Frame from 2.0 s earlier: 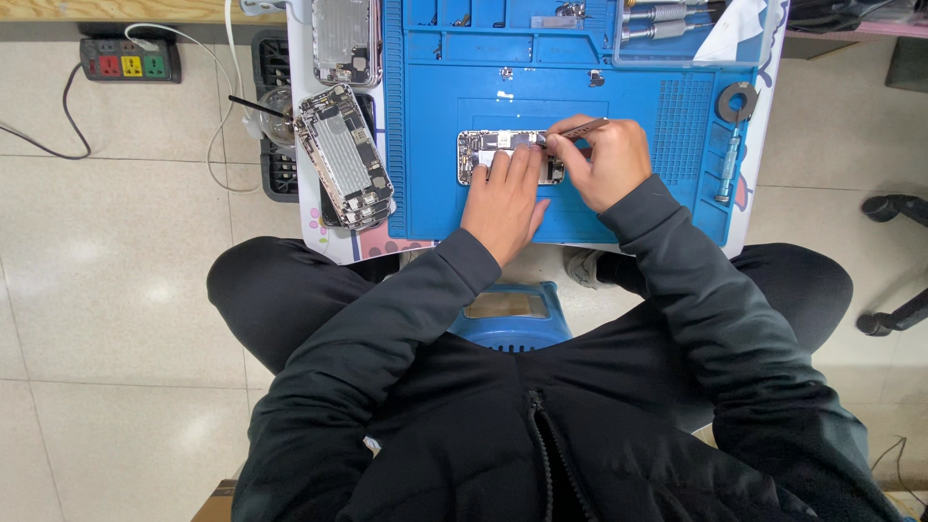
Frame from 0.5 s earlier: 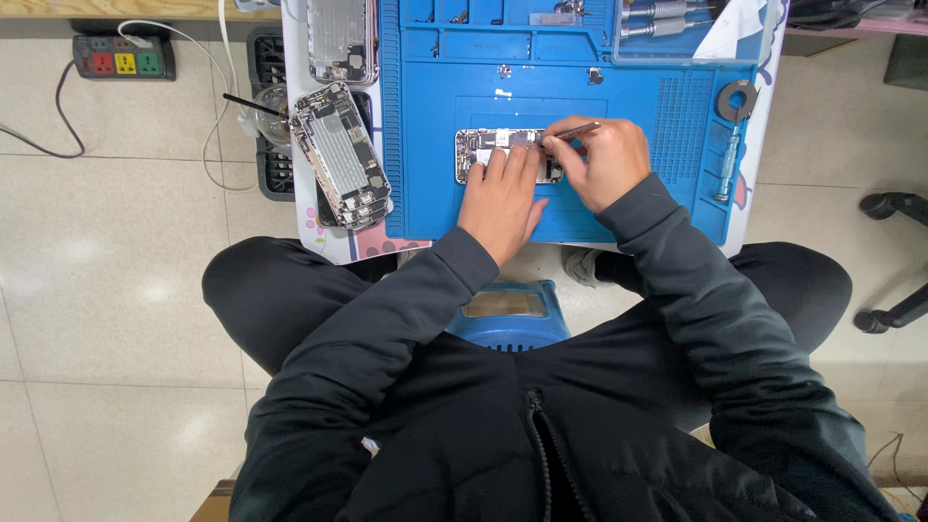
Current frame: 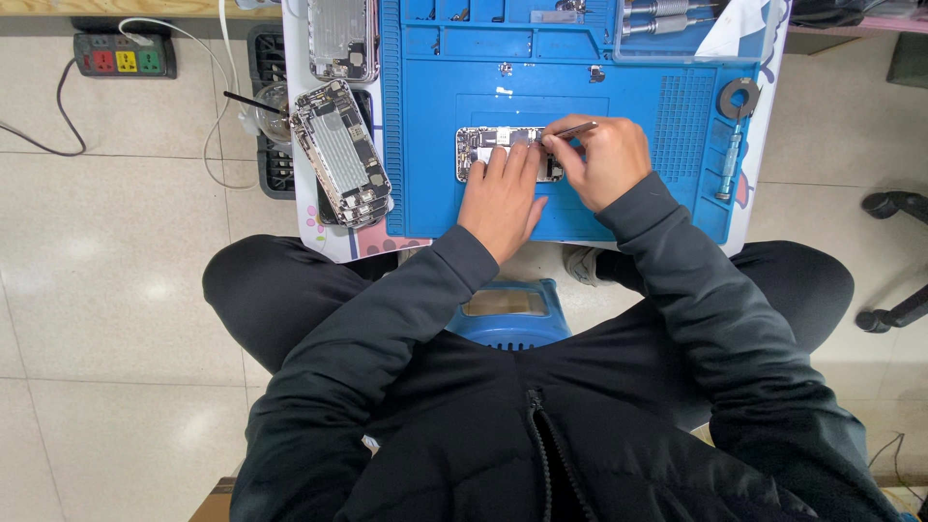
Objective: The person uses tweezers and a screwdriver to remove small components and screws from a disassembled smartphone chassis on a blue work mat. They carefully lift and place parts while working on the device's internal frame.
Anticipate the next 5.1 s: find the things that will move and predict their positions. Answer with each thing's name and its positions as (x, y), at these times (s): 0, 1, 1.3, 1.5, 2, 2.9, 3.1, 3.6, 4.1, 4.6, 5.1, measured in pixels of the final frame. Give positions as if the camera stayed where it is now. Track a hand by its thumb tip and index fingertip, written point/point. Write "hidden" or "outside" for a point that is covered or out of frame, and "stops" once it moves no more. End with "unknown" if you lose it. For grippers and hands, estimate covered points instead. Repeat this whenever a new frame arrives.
left hand: (544, 198)/(535, 147) (529, 159)/(531, 150) (528, 134)/(528, 132) stops

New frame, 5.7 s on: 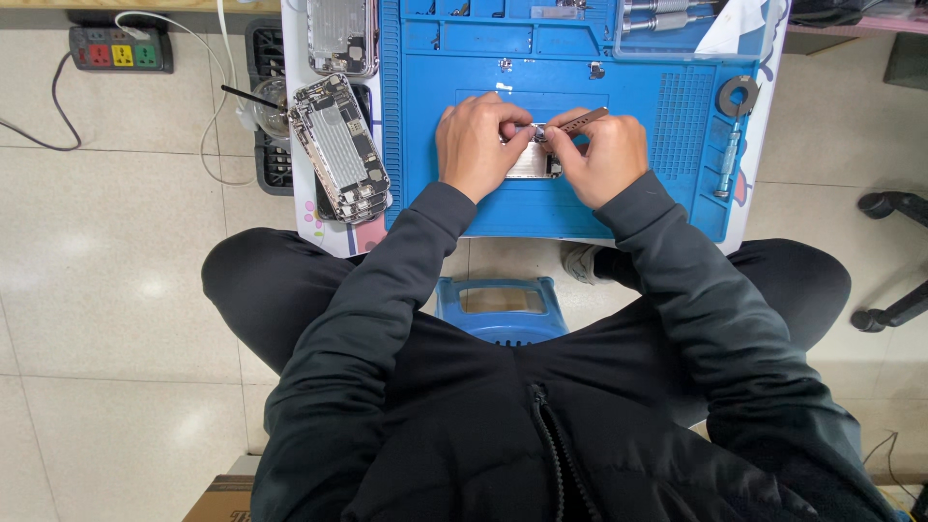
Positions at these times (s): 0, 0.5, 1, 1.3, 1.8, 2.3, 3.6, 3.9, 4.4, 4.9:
right hand: (550, 127)/(548, 145) (551, 128)/(550, 146) (550, 127)/(549, 142) (551, 127)/(548, 143) (550, 128)/(549, 145) (545, 130)/(540, 138) (576, 129)/(568, 123) (566, 131)/(562, 125) (558, 134)/(550, 131) (556, 133)/(549, 130)

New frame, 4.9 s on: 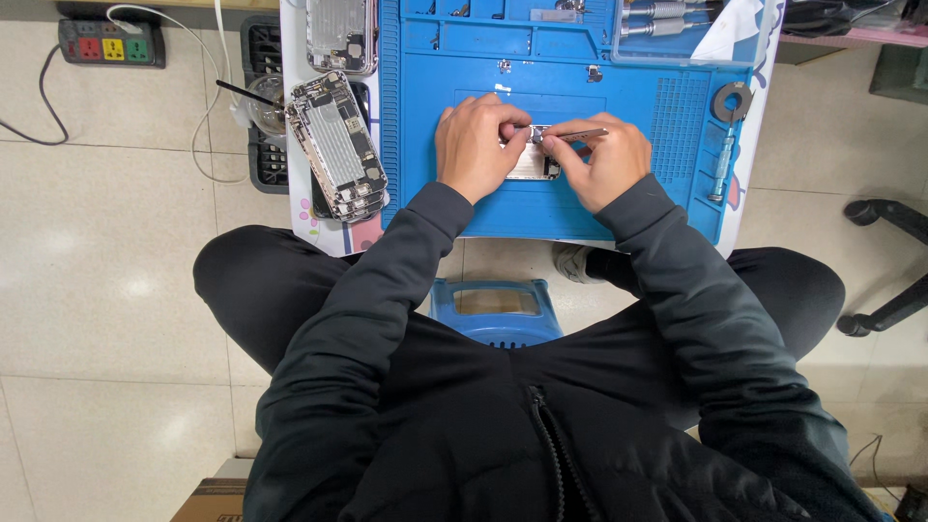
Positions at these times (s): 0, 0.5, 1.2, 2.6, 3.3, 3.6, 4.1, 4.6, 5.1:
open smartphone chassis: (508, 152) (508, 152) (508, 152) (508, 152) (508, 152) (509, 155) (516, 168) (532, 159) (529, 170)
curved metal tweezers: (573, 135) (572, 135) (617, 134) (629, 135) (635, 125) stops
left hand: (521, 133)/(527, 129) (521, 135)/(527, 127) (523, 133)/(526, 126) (520, 133)/(525, 125) (501, 111)/(500, 98) (499, 108)/(495, 96) (489, 95)/(485, 82) (505, 131)/(496, 123) (515, 137)/(515, 113)
right hand: (556, 134)/(549, 131) (555, 135)/(549, 131) (603, 121)/(589, 114) (641, 157)/(632, 115) (532, 186)/(542, 122) (524, 189)/(541, 130) (534, 166)/(535, 151) (556, 171)/(560, 166) (550, 193)/(562, 187)

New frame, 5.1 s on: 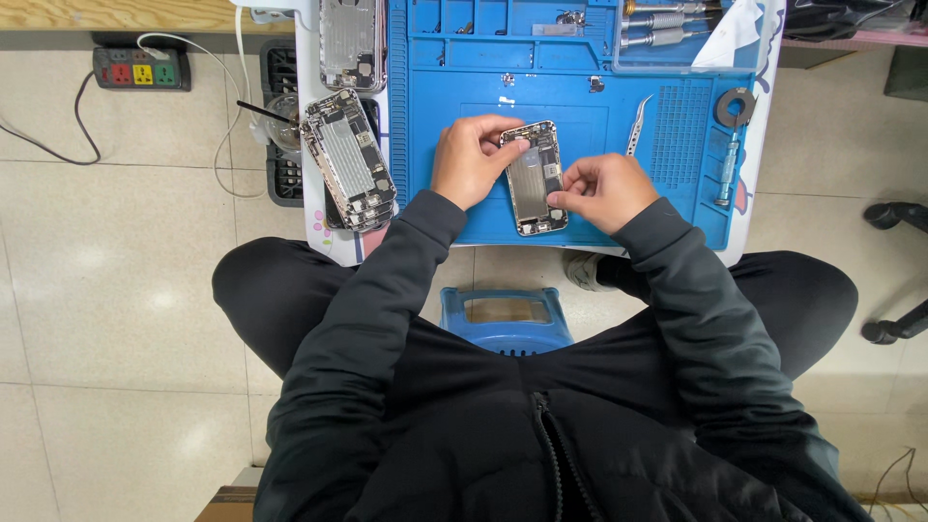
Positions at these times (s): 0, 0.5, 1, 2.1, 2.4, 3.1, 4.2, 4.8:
curved metal tweezers: (635, 133) (635, 133) (633, 140) (636, 134) (630, 141) (568, 86) (561, 80) (603, 134)
left hand: (518, 146)/(518, 124) (528, 144)/(522, 126) (530, 148)/(522, 124) (537, 183)/(521, 146) (539, 187)/(523, 148) (539, 189)/(528, 146) (559, 223)/(532, 137) (534, 144)/(531, 125)
right hand: (554, 200)/(566, 194) (550, 200)/(571, 201) (627, 129)/(646, 135) (637, 137)/(644, 129) (631, 149)/(637, 139) (561, 83)/(558, 76) (560, 81)/(557, 81) (589, 131)/(587, 129)

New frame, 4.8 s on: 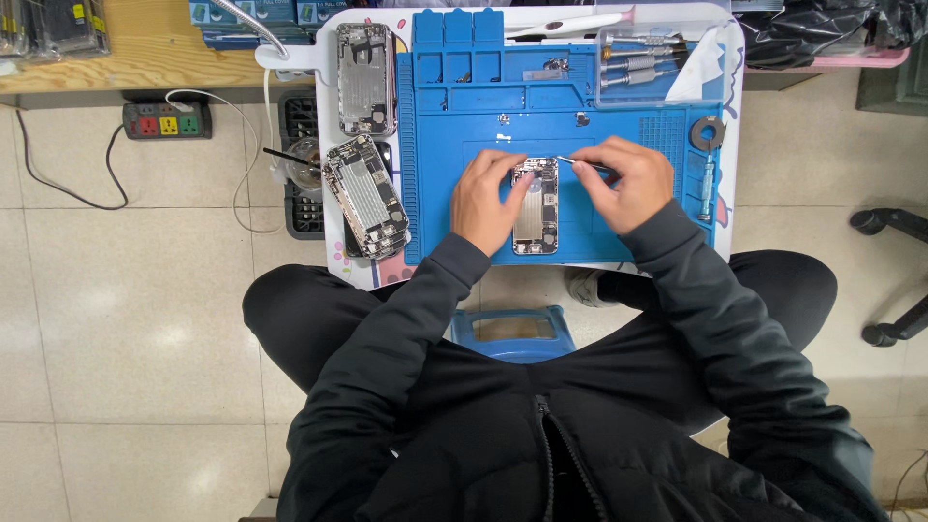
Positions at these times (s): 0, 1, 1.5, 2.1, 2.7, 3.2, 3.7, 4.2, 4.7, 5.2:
curved metal tweezers: (589, 165) (589, 172) (574, 172) (572, 174) (573, 170) (574, 164) stops
left hand: (529, 175)/(526, 159) (531, 165)/(539, 162) (530, 168)/(543, 166) (529, 170)/(539, 164) (519, 162)/(540, 166) (521, 196)/(511, 169) (531, 202)/(518, 168) stops
right hand: (577, 162)/(575, 161) (577, 168)/(569, 167) (565, 168)/(558, 169) (563, 171)/(557, 169) (567, 164)/(560, 163) (567, 157)/(561, 158) stops

